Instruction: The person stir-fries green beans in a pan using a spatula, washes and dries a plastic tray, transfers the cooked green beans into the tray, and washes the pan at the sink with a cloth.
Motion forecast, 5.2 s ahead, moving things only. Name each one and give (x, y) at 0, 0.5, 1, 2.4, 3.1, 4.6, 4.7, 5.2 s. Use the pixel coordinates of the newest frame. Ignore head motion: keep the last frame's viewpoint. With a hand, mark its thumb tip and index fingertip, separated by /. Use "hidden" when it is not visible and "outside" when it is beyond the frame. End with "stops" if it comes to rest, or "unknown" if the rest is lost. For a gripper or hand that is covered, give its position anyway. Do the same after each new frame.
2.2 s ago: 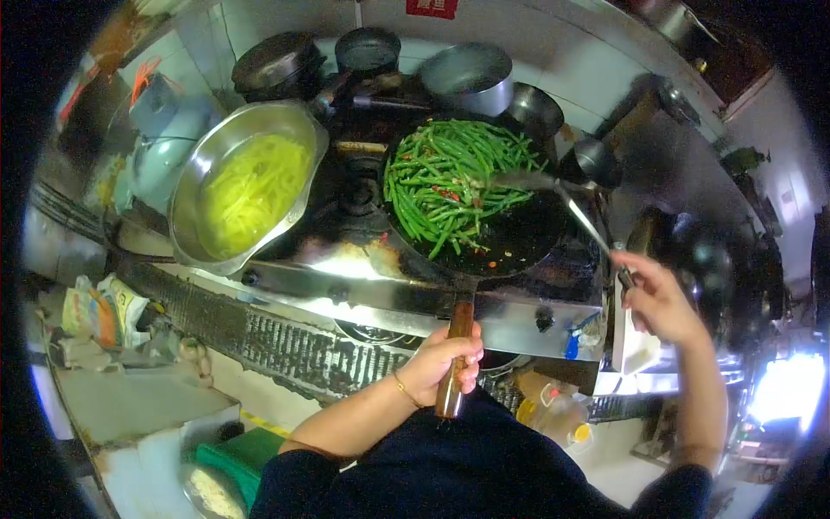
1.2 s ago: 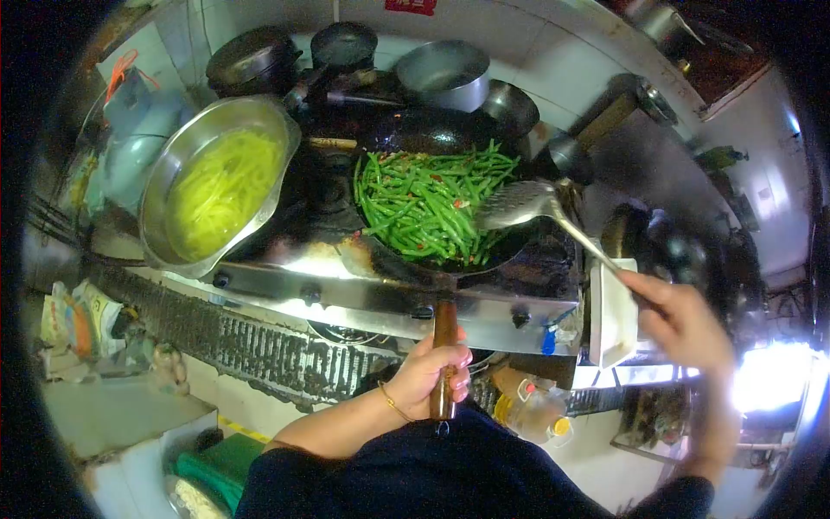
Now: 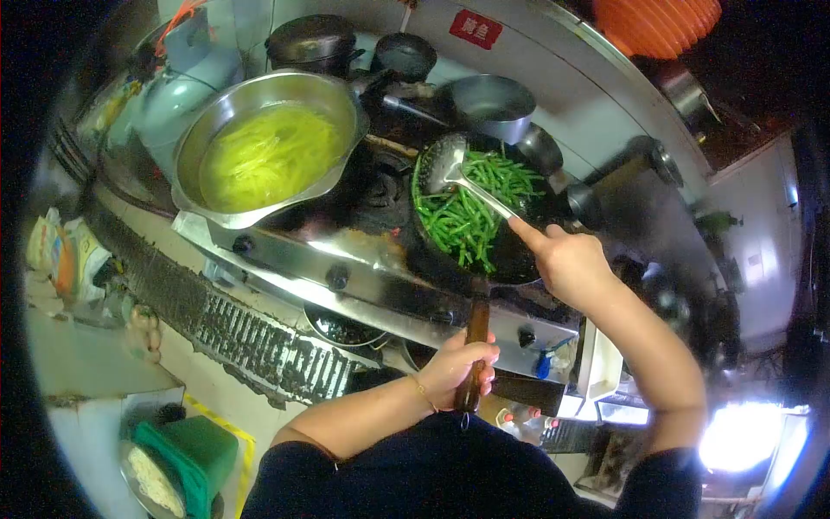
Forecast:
black frying pan with wooden handle: (482, 211) (486, 211) (488, 215) (490, 215) (493, 222) (499, 212) (500, 214) (493, 214)
metal slotted spatula with red-brown handle: (482, 197) (471, 199) (548, 232) (477, 223) (594, 235) (572, 200) (554, 193) (543, 210)
right hand: (548, 260)/(523, 225) (526, 246)/(505, 221) (593, 298)/(577, 261) (538, 275)/(518, 248) (644, 307)/(627, 272) (580, 247)/(581, 216) (564, 244)/(565, 213) (557, 236)/(555, 215)

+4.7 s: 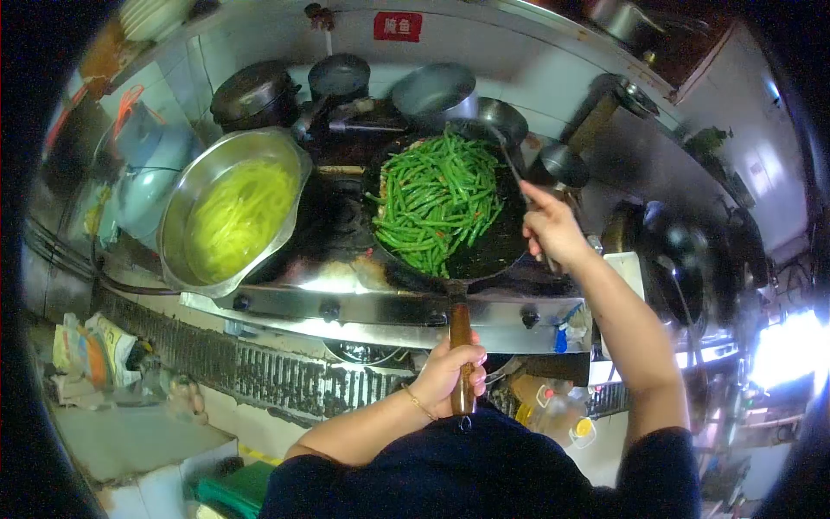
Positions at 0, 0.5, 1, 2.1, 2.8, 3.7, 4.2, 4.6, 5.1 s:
black frying pan with wooden handle: (449, 210) (441, 213) (443, 211) (439, 215) (441, 221) (463, 216) (507, 227) stops
metal slotted spatula with red-brown handle: (512, 166) (507, 187) (494, 226) (548, 204) (519, 222) (516, 216) stops
empty white plastic tray: (622, 292) (622, 292) (622, 292) (622, 292) (622, 292) (622, 292) (622, 292) (622, 292) (673, 300)
left hand: (483, 349)/(477, 340) (477, 351)/(471, 341) (470, 352)/(465, 342) (463, 352)/(461, 344) (464, 351)/(459, 344) (432, 326)/(454, 330) (442, 319)/(440, 331) (440, 318)/(433, 333) (449, 331)/(436, 336)
right hand: (527, 219)/(523, 186) (518, 213)/(516, 190) (544, 285)/(519, 244) (590, 270)/(571, 232) (585, 260)/(545, 236) (591, 300)/(601, 275) (565, 365)/(563, 359) (615, 369)/(612, 365) (617, 351)/(612, 354)

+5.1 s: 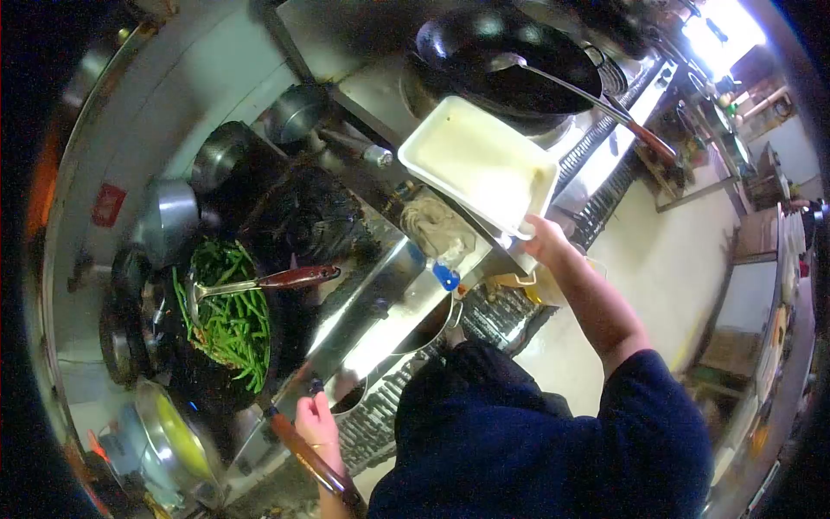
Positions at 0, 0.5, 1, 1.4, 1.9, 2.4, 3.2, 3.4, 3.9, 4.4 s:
empty white plastic tray: (480, 165) (562, 273) (633, 463) (662, 479) (710, 385) (731, 223) (608, 20) (578, 3) outside outside
left hand: (322, 395)/(318, 407) (381, 422)/(398, 412) (558, 437)/(569, 436) (649, 454)/(647, 448) (696, 365)/(688, 360) (715, 235)/(708, 235) (631, 40)/(612, 35) (592, 17)/(578, 15) (565, 17)/(558, 16) (558, 7)/(552, 6)
right hand: (524, 216)/(524, 220) (584, 336)/(581, 326) (618, 489)/(618, 477) (646, 506)/(645, 498) (709, 417)/(705, 410) (741, 312)/(736, 313) (635, 14)/(634, 20) outside outside outside

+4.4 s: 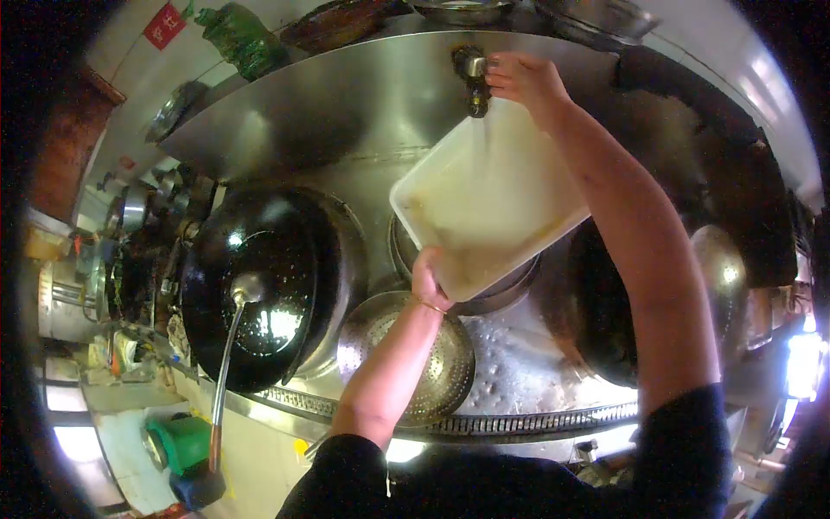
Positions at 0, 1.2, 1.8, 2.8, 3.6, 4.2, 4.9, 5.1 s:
empty white plastic tray: (490, 201) (429, 211) (415, 207) (319, 239) (414, 327) (472, 445) outside outside
left hand: (439, 246)/(457, 231) (448, 284)/(449, 262) (412, 276)/(411, 255) (313, 299)/(288, 275) (362, 480)/(300, 462) outside outside outside
right hand: (500, 57)/(490, 58) (489, 315)/(480, 302) (469, 302)/(465, 294) (485, 65)/(497, 51) (462, 253)/(476, 196) (455, 348)/(455, 311) outside outside

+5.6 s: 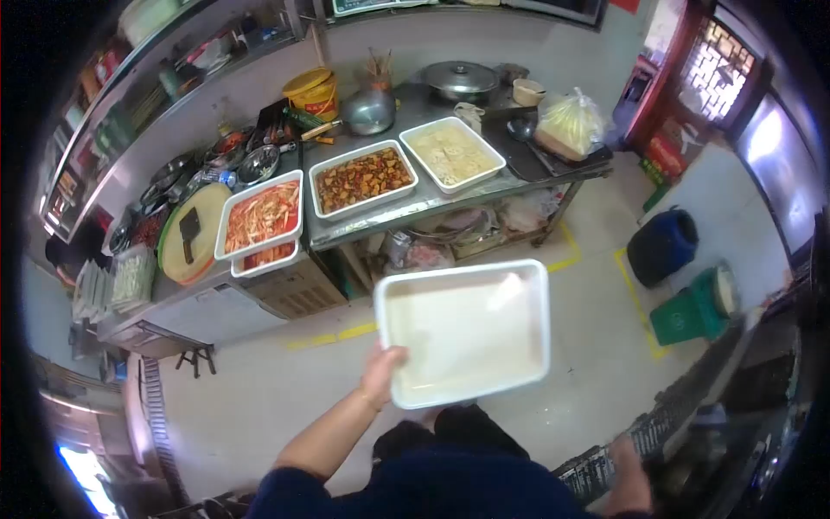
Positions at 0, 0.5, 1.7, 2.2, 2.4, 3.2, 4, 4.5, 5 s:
empty white plastic tray: (463, 333) (374, 218) (547, 257) (632, 314) (646, 317) (652, 283) (703, 206) (704, 281) (629, 249)
grey-beige cloth: (469, 115) (469, 115) (597, 201) (598, 303) (632, 334) (644, 322) (645, 308) (629, 261) (600, 240)
left hand: (404, 351)/(407, 341) (336, 274)/(341, 272) (581, 294)/(557, 300) (653, 339)/(635, 356) (657, 356)/(639, 370) (656, 334)/(643, 340) (694, 279)/(703, 297) (705, 319)/(692, 338) (663, 313)/(633, 315)
right hand: (606, 444)/(615, 439) (501, 144)/(499, 137) (600, 208)/(586, 202) (595, 318)/(575, 308) (663, 339)/(656, 354) (633, 311)/(629, 327) (640, 306)/(643, 321) (628, 249)/(623, 257) (600, 243)/(596, 248)

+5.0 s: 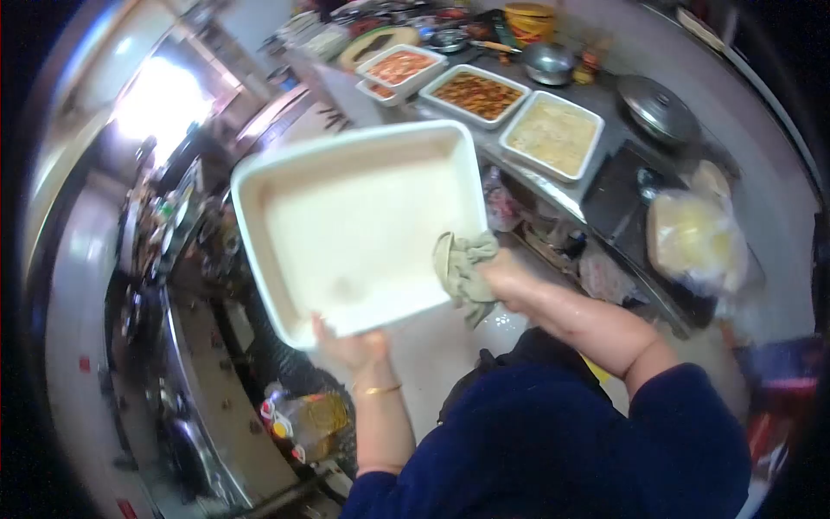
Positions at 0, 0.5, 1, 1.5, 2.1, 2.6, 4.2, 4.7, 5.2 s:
empty white plastic tray: (361, 231) (511, 192) (456, 232) (471, 237) (540, 165) (479, 51) hidden hidden hidden
grey-beige cloth: (467, 270) (606, 192) (655, 122) (655, 122) (655, 122) hidden hidden hidden hidden
white tray of lotus root slices: (552, 135) (552, 135) (552, 135) (546, 136) (508, 86) (468, 85) hidden hidden hidden
left hand: (316, 310)/(325, 281) (442, 241)/(454, 231) (428, 297)/(438, 286) (446, 301)/(453, 289) (504, 180)/(505, 184) (426, 75)/(428, 74) unknown
right hand: (462, 271)/(455, 268) (618, 172)/(617, 150) (598, 136)/(597, 141) (580, 148)/(578, 150) (547, 92)/(554, 94) (501, 86)/(506, 86) (321, 496)/(322, 496) unknown

